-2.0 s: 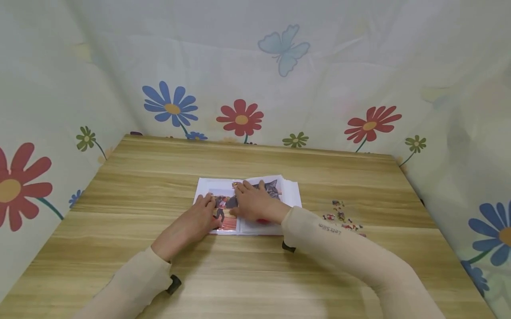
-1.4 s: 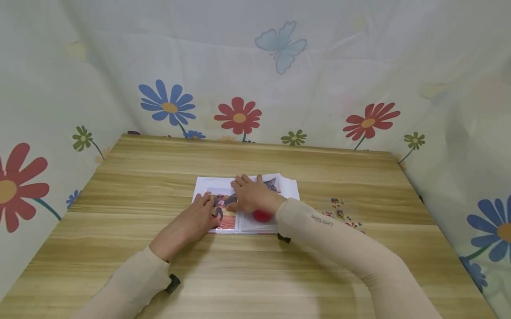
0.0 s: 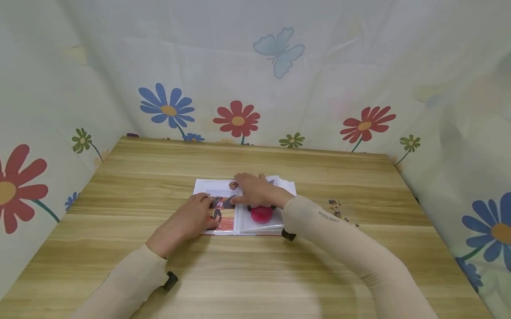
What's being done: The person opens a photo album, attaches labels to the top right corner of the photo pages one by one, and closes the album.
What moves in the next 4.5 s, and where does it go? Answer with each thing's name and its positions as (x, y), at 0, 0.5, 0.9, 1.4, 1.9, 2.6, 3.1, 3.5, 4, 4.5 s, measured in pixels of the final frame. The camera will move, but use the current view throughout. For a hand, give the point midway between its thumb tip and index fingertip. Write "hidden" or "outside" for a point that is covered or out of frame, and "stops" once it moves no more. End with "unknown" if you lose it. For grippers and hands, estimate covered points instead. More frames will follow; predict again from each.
left hand: (211, 209) (213, 198) (217, 190) (227, 189) (240, 193) (272, 199) (301, 204) (315, 207) (318, 210) (319, 215)
right hand: (229, 187) (249, 173) (266, 174) (289, 180) (310, 194) (328, 205) (328, 208) stops

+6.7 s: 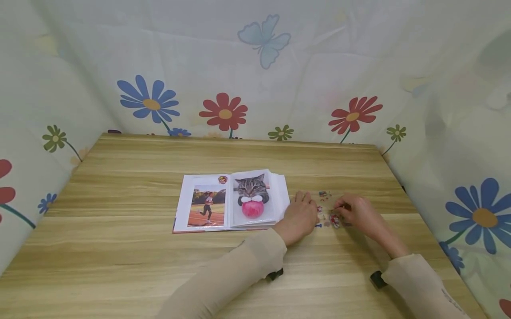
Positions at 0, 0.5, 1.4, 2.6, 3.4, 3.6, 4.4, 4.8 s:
small brown cartoon sticker: (332, 211) (335, 209) (348, 205) (338, 199) (327, 189) (322, 187) (304, 183) (296, 183)
left hand: (309, 209) (309, 211) (309, 210) (303, 197) (267, 182) (259, 183) (245, 190) (246, 192)
right hand: (329, 209) (331, 209) (345, 205) (334, 196) (322, 184) (317, 182) (298, 179) (288, 177)

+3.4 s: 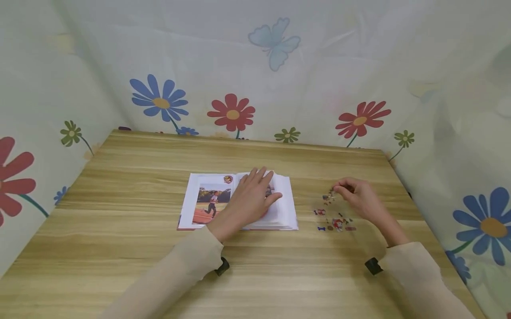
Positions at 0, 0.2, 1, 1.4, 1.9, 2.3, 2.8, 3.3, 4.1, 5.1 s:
small brown cartoon sticker: (331, 192) (326, 190) (309, 186) (300, 185) (285, 181) (274, 176) (270, 177) stops
left hand: (272, 183) (264, 184) (249, 190) (251, 193) (253, 196) stops
right hand: (327, 187) (322, 185) (303, 181) (293, 179) (279, 175) (267, 170) (264, 171) (262, 172) (261, 175) (267, 170)

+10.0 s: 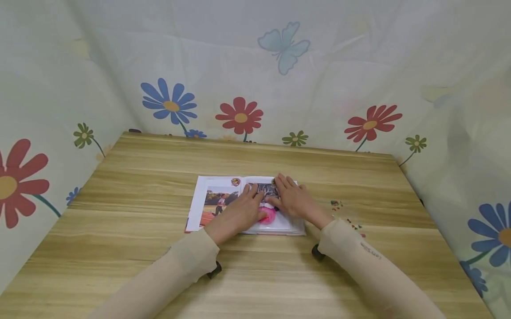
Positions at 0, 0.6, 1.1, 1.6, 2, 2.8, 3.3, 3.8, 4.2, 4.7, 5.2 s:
right hand: (265, 186) (266, 183) (272, 178) (264, 190) unknown

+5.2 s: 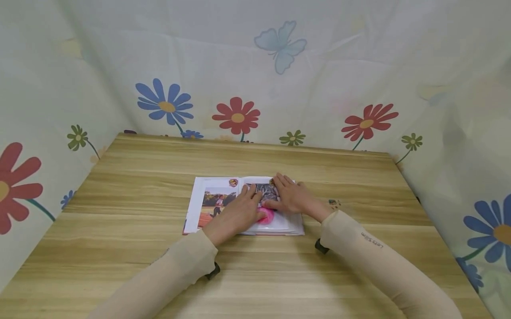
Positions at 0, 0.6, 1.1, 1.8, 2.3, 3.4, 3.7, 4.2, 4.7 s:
left hand: (259, 202) (260, 202) (259, 202) (260, 202) (260, 202) (265, 206) (271, 215) (271, 214) (270, 207)
right hand: (263, 188) (266, 186) (267, 187) (263, 190) (264, 188) (272, 184) (275, 183) (275, 180) (275, 177)

